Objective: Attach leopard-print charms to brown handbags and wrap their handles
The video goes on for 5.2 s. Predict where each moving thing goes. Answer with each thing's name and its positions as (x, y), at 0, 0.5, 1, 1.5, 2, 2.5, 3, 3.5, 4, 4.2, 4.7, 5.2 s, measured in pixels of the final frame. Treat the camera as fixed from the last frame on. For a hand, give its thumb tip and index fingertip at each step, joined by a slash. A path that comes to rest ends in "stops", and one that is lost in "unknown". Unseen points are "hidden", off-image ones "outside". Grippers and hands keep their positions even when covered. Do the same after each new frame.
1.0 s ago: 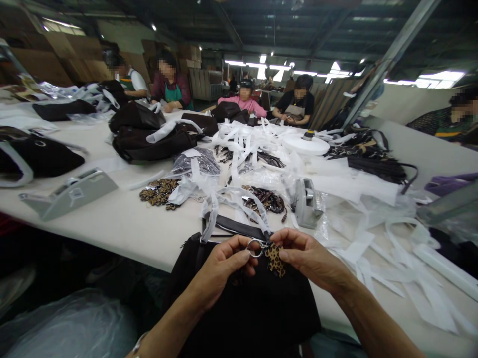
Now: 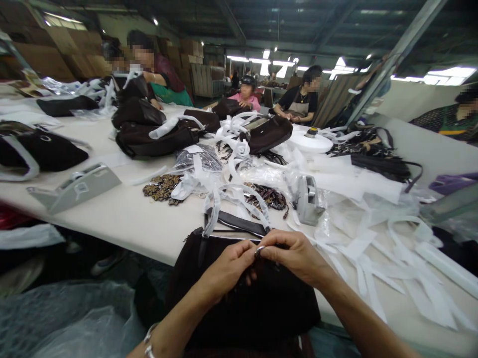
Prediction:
leopard-print charm with ring and braided tassel: (257, 257) (251, 265) (266, 268) (280, 300) (272, 285) (296, 290) (286, 267) (274, 260) (271, 257) stops
dark brown handbag with wrapped handles: (242, 292) (242, 292) (242, 292) (242, 292) (242, 292) (242, 292) (244, 288) (244, 282) (241, 279) stops
left hand: (258, 248)/(260, 259) (261, 250)/(253, 260) (260, 239)/(253, 249) (272, 258)/(273, 264) (257, 250)/(258, 260) (266, 269)/(265, 275) (277, 242)/(270, 242) (276, 238)/(268, 240) (275, 238)/(269, 241) (274, 238)/(268, 241) stops
right hand: (260, 251)/(259, 252) (258, 253)/(259, 247) (274, 246)/(268, 255) (277, 269)/(265, 279) (271, 263)/(274, 273) (287, 253)/(287, 265) (285, 242)/(289, 254) (284, 242)/(286, 249) (282, 240)/(284, 246) (282, 240)/(284, 246) stops

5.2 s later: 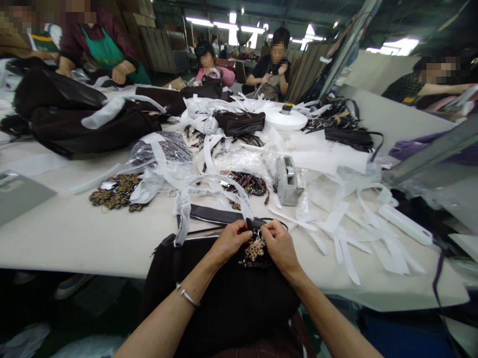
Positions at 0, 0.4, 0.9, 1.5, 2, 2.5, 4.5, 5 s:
leopard-print charm with ring and braided tassel: (255, 249) (253, 247) (253, 248) (250, 246) (250, 258) (257, 269) hidden (241, 256)
dark brown handbag with wrapped handles: (220, 290) (218, 292) (220, 294) (220, 296) (222, 300) stops
white wrapping sheet: hidden hidden hidden hidden hidden hidden (342, 151) (384, 327)
left hand: (253, 234)/(253, 234) (254, 235)/(256, 230) (252, 235)/(256, 226) (253, 236)/(255, 226) (257, 250)/(248, 241) (264, 262)/(254, 257) unknown
right hand: (264, 228)/(265, 233) (264, 227)/(264, 230) (258, 225)/(259, 231) (260, 223)/(259, 222) (261, 253)/(265, 252) (268, 261)/(273, 262) (355, 142)/(354, 145) (353, 342)/(320, 325)

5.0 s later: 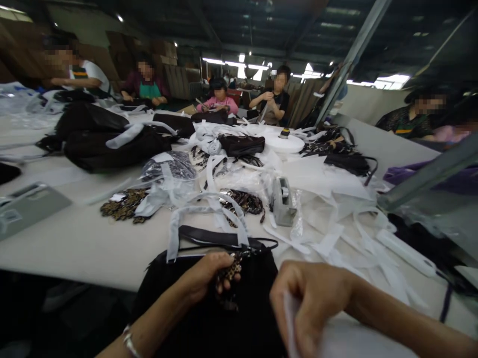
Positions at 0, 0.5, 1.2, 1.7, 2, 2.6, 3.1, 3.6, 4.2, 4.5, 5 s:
leopard-print charm with ring and braided tassel: (230, 272) (230, 279) (223, 277) (233, 290) (233, 292) hidden hidden (232, 300) (223, 297) (223, 292) (237, 281)
white wrapping sheet: (336, 336) (237, 347) (228, 341) (215, 328) (225, 322) (235, 323) (238, 321) (222, 334) (205, 323) (206, 327) (216, 296)
left hand: (237, 257)/(235, 268) (242, 269)/(237, 274) (239, 266)/(230, 266) (240, 289)/(234, 297) (228, 302)/(220, 315) (225, 311)/(237, 285) (230, 326)/(244, 293) (235, 282)/(230, 287) (233, 282)/(231, 291) (230, 272)/(237, 286) (200, 262)/(206, 264)
right hand: (305, 345)/(288, 337) (239, 278)/(239, 271) (244, 309)/(239, 296) (238, 267)/(232, 274) (237, 274)/(233, 275) (236, 284)/(237, 281) (240, 279)/(238, 280) (238, 278)/(231, 278) (248, 292)/(239, 293) (254, 296)/(243, 296) (315, 251)/(308, 247)

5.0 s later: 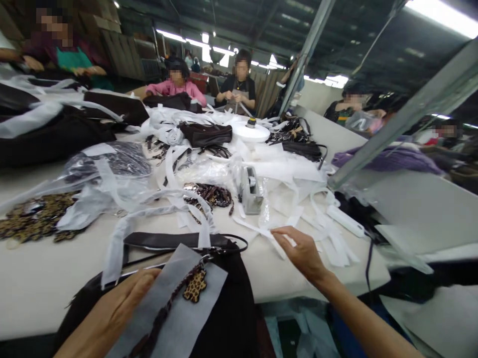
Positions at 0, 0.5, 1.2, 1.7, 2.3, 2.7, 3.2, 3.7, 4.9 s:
white wrapping sheet: (176, 308) (179, 310) (167, 326) stops
thin plastic tie: hidden hidden (257, 218) (258, 222) (214, 258) (218, 289) (216, 269) (207, 265) (202, 271)
left hand: (151, 275)/(163, 274) (173, 282)/(174, 265) (242, 234)/(246, 217) (243, 231)/(244, 237) (205, 267)/(216, 282) (207, 300)/(213, 301) (204, 268)/(201, 269) (205, 272)/(204, 272) (200, 276)/(204, 273)
right hand: (278, 236)/(272, 233) (258, 245)/(246, 238) (272, 225)/(265, 224) (274, 226)/(267, 226) (229, 253)/(222, 246) (231, 257)/(227, 249) (226, 268)/(226, 270) (216, 266)/(215, 270) (207, 266)/(210, 279)

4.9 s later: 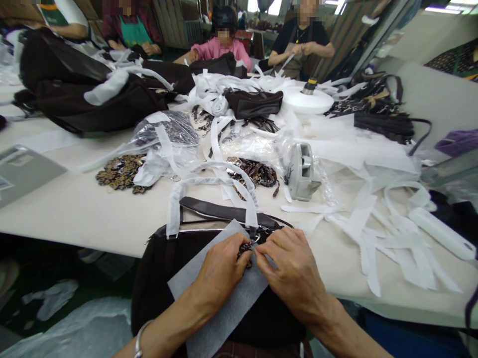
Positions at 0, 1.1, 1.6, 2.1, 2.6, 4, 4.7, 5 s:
right hand: (260, 247)/(261, 259) (261, 251)/(253, 253) (261, 252)/(256, 253) (257, 253)/(246, 243) (257, 258)/(251, 246) (257, 254)/(257, 247) (265, 248)/(260, 249) (266, 246)/(262, 252)

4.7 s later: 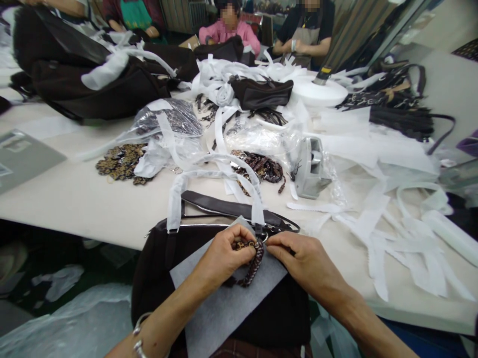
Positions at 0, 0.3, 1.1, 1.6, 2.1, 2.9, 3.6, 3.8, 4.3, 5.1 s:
leopard-print charm with ring and braided tassel: (249, 257) (249, 257) (246, 256) (244, 255) (241, 253) (240, 249) (241, 247) (240, 246) (240, 246) (241, 240)
left hand: (258, 250)/(254, 245) (256, 251)/(253, 245) (257, 247)/(253, 235) (257, 244)/(253, 235) (253, 243)/(251, 237) (252, 239)/(253, 234) (252, 238)/(253, 233) (251, 236)/(252, 232) (252, 236)/(254, 235) (254, 230)/(254, 226)
right hand: (269, 247)/(264, 248) (270, 246)/(266, 251) (276, 245)/(263, 231) (269, 241)/(260, 238) (268, 234)/(262, 235) (264, 229)/(261, 231) (263, 228)/(260, 231) (263, 222)/(259, 227) (262, 236)/(261, 240) (264, 224)/(263, 232)

